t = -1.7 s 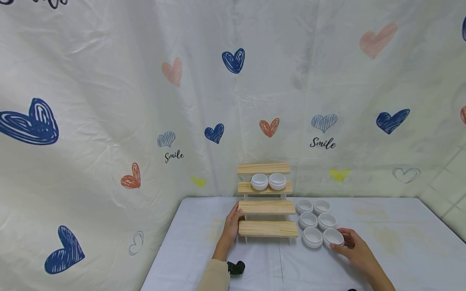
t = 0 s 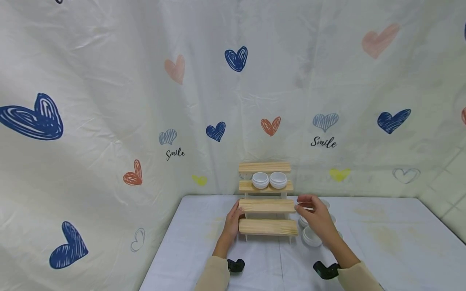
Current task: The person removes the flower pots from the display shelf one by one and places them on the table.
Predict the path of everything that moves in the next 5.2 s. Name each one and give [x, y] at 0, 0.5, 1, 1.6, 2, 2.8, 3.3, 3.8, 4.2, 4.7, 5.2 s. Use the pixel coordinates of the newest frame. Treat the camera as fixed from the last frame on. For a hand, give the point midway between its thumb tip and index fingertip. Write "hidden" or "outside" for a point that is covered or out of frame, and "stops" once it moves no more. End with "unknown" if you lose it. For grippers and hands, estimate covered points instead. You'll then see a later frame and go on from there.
small white flower pot: [278, 180] [278, 180] [278, 180] [278, 179] [279, 180] [281, 183] [280, 183] [281, 184] [281, 185] [283, 188] [284, 191]
right hand: [304, 202] [295, 188] [290, 181] [284, 179] [284, 179] [286, 182] [287, 183] [287, 183] [287, 185] [289, 188] [290, 191]

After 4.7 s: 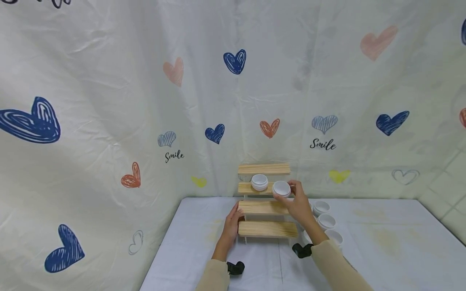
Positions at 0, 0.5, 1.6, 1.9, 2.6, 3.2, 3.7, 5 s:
small white flower pot: [282, 190] [283, 193] [291, 207] [295, 213] [300, 222] [301, 227] [301, 233] [311, 254]
right hand: [288, 190] [289, 193] [296, 207] [301, 212] [305, 222] [303, 225] [304, 233] [314, 255]

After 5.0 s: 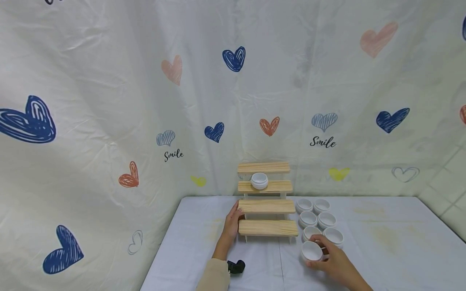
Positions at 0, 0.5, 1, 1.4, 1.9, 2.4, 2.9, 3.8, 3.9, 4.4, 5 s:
right hand: [314, 253] [321, 255] [321, 256] [322, 256] [321, 255] [322, 255] [321, 255] [301, 225] [296, 220] [285, 194] [276, 185]

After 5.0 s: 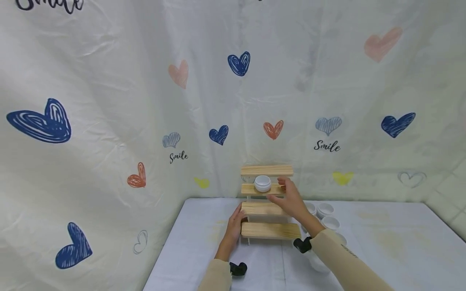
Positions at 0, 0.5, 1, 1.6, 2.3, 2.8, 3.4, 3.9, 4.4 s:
small white flower pot: [263, 184] [263, 184] [262, 184] [263, 186] [264, 187] [265, 188] [266, 189] [266, 190] [266, 197]
right hand: [279, 187] [273, 186] [269, 185] [269, 186] [269, 188] [271, 189] [273, 190] [271, 189] [271, 197]

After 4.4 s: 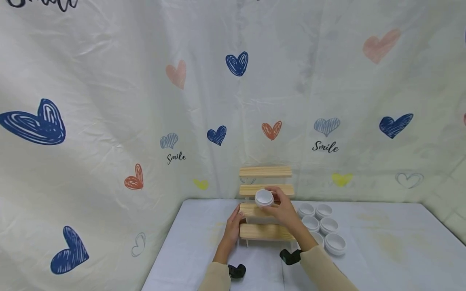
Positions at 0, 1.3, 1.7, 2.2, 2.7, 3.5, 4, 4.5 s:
small white flower pot: [264, 198] [274, 221] [279, 226] [289, 232] [305, 236] [329, 245] [342, 252] [347, 259]
right hand: [269, 198] [278, 221] [284, 226] [292, 233] [308, 237] [332, 245] [345, 252] [350, 257]

